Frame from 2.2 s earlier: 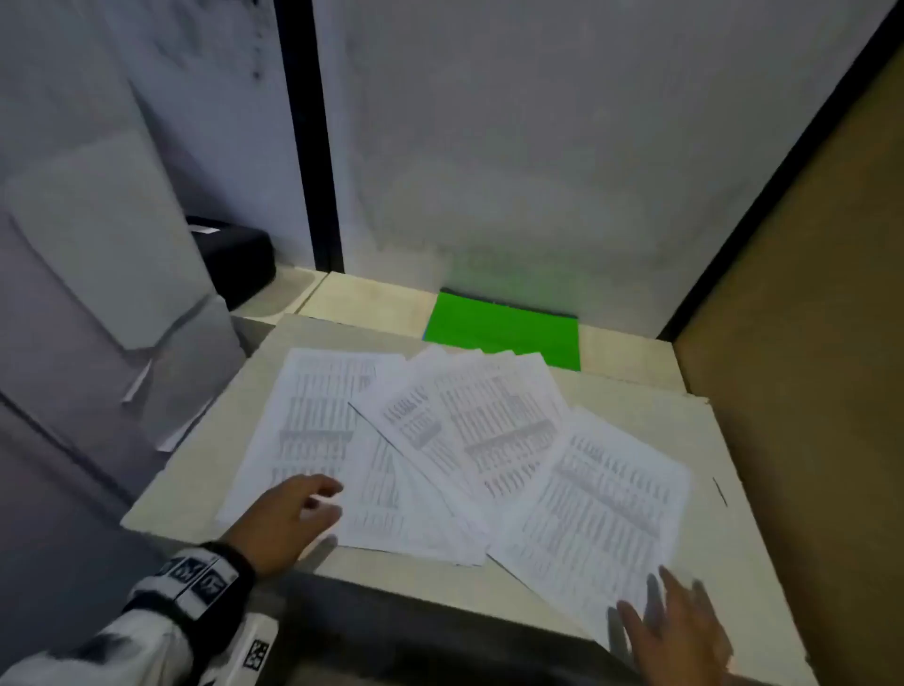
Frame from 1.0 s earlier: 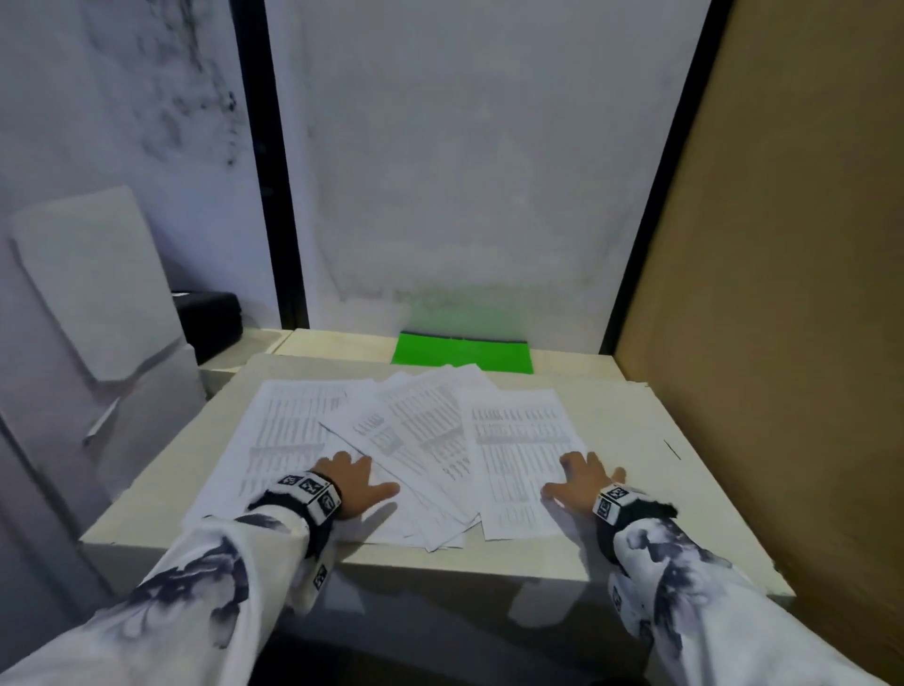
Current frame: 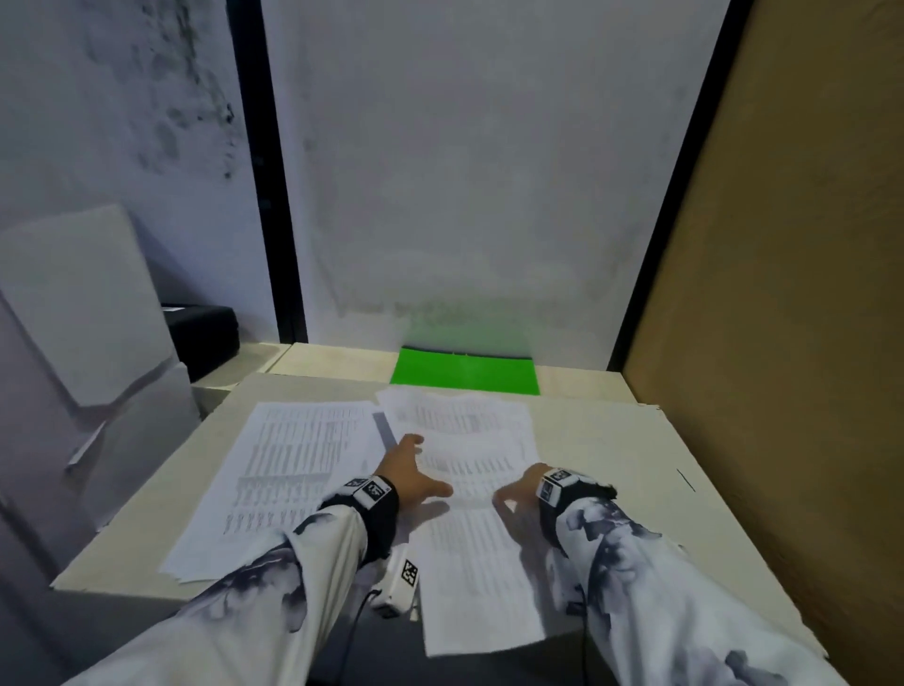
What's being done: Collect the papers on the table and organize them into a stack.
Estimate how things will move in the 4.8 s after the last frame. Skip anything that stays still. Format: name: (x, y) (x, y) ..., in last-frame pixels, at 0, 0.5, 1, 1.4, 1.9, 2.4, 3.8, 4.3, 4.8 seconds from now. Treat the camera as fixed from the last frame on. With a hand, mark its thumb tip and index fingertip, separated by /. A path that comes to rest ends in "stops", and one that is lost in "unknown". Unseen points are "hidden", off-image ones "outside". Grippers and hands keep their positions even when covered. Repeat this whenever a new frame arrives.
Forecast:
stack of printed white papers: (470, 509) (475, 491) (473, 494) (475, 493) (476, 480) (511, 465) (563, 537) (527, 514) (506, 511)
left hand: (449, 492)/(417, 442) (434, 430)/(433, 398) (435, 471)/(421, 440) (423, 429)/(433, 432) (432, 433)/(427, 408) (426, 445)/(420, 417) (369, 358)/(361, 316) (418, 454)/(426, 422) (438, 486)/(452, 447)
right hand: (498, 494)/(526, 483) (517, 445)/(517, 479) (515, 480)/(509, 449) (521, 459)/(520, 440) (515, 460)/(506, 430) (555, 453)/(545, 428) (603, 524)/(599, 509) (563, 496)/(555, 491) (579, 459)/(564, 468)

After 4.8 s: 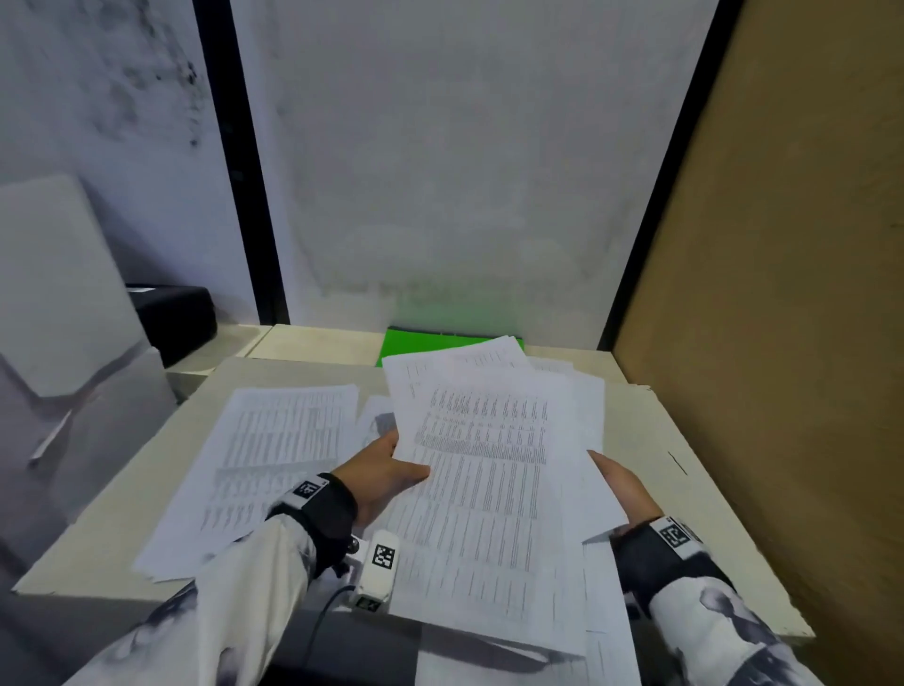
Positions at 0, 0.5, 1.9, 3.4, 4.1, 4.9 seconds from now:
stack of printed white papers: (497, 502) (502, 495) (517, 515) (501, 522) (500, 525) (481, 486)
left hand: (426, 478)/(440, 436) (443, 467)/(452, 411) (378, 330)/(388, 311) (263, 507)/(224, 500) (271, 451)/(288, 407) (414, 467)/(420, 431)
right hand: (573, 449)/(558, 457) (537, 460)/(529, 437) (548, 487)/(539, 468) (529, 507)/(536, 492) (539, 518)/(536, 502) (543, 451)/(526, 452)

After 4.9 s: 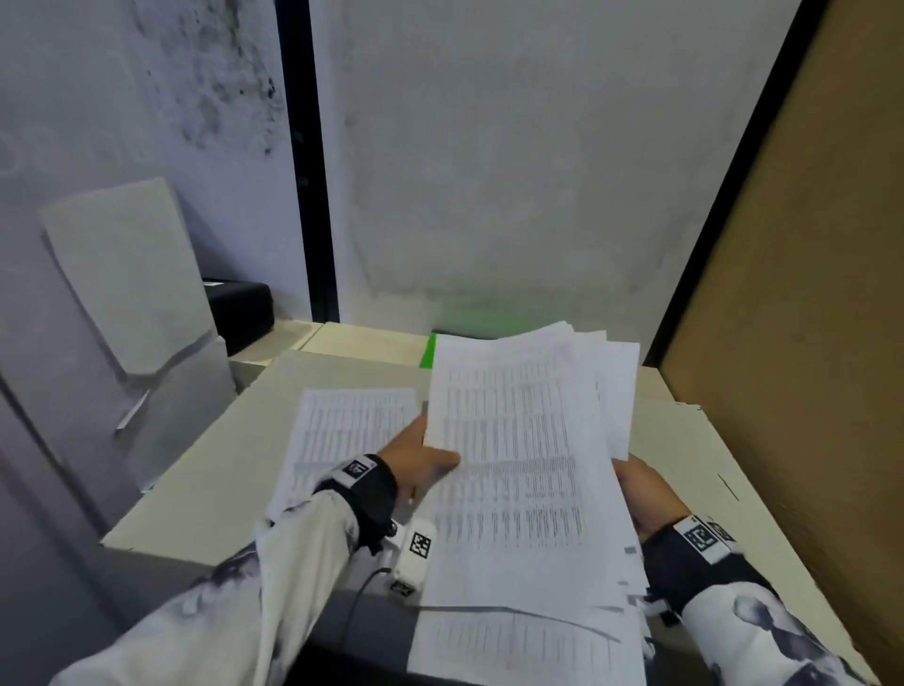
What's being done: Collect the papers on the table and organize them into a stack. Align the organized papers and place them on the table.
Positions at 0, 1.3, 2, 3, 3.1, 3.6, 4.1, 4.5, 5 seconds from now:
stack of printed white papers: (523, 488) (517, 526) (506, 469) (491, 407) (493, 402) (494, 405) (489, 413) (485, 400) (483, 392)
left hand: (459, 464)/(465, 430) (380, 374)/(381, 359) (452, 457)/(426, 419) (436, 415)/(418, 384) (437, 410)/(419, 379) (435, 373)/(407, 332) (438, 372)/(422, 336) (435, 366)/(410, 338) (438, 314)/(424, 235)
right hand: (588, 459)/(569, 458) (546, 514)/(549, 475) (569, 451)/(554, 431) (539, 436)/(547, 414) (538, 433)/(541, 412) (542, 408)/(574, 377) (544, 402)/(556, 366) (540, 398)/(559, 362) (560, 339)/(576, 259)

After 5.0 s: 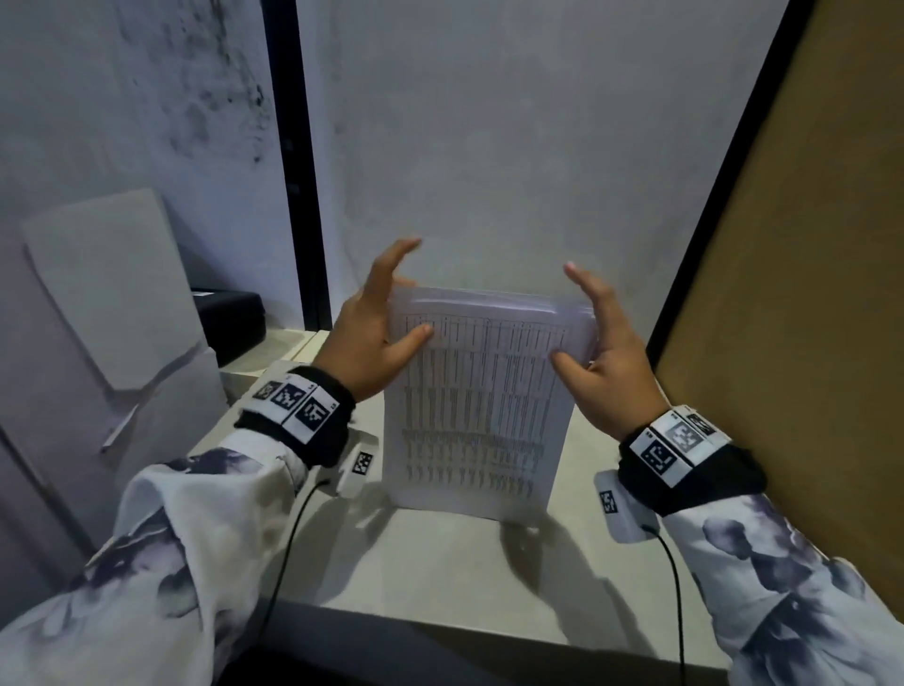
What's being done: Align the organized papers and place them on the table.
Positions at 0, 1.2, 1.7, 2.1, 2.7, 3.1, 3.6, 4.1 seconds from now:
stack of printed white papers: (480, 405) (481, 414) (479, 408) (489, 392) (479, 404) (442, 445) (403, 488) (350, 474)
left hand: (433, 325)/(417, 245) (426, 410)/(420, 381) (408, 460)/(414, 437) (402, 478)/(409, 459) (411, 464)/(414, 434) (370, 468)/(374, 456) (314, 521)/(324, 522) (266, 515)/(273, 511)
right hand: (557, 348)/(572, 268) (528, 433)/(524, 409) (523, 479)/(507, 443) (527, 510)/(508, 479) (530, 501)/(511, 467) (491, 515)/(470, 490) (473, 549)/(456, 533) (410, 554)/(404, 531)

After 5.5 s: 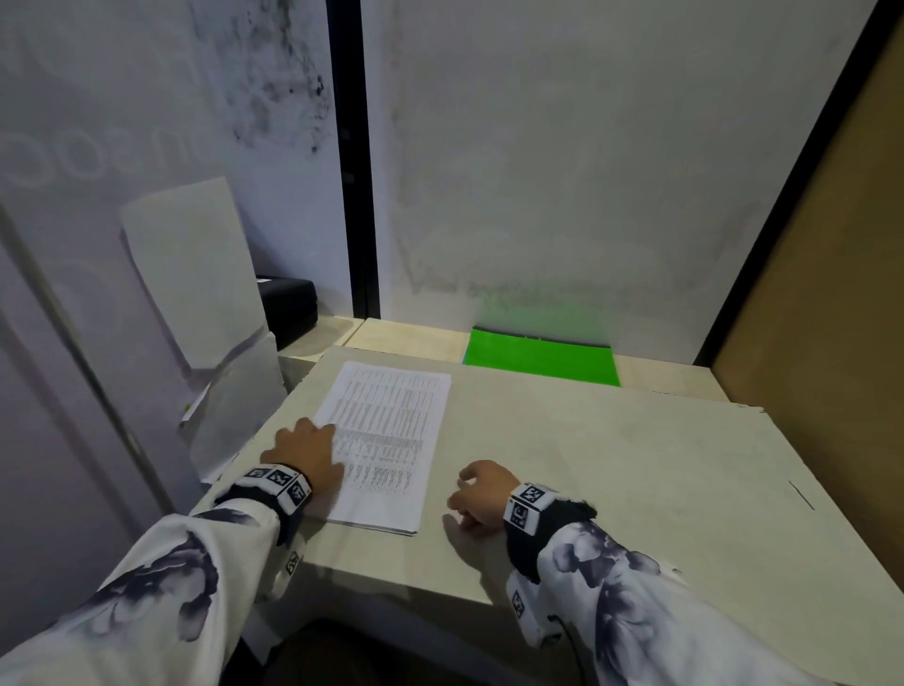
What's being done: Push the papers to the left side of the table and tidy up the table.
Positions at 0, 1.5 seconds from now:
left hand: (343, 462)/(331, 436) (458, 556)/(438, 474)
right hand: (452, 503)/(460, 489) (674, 623)/(677, 550)

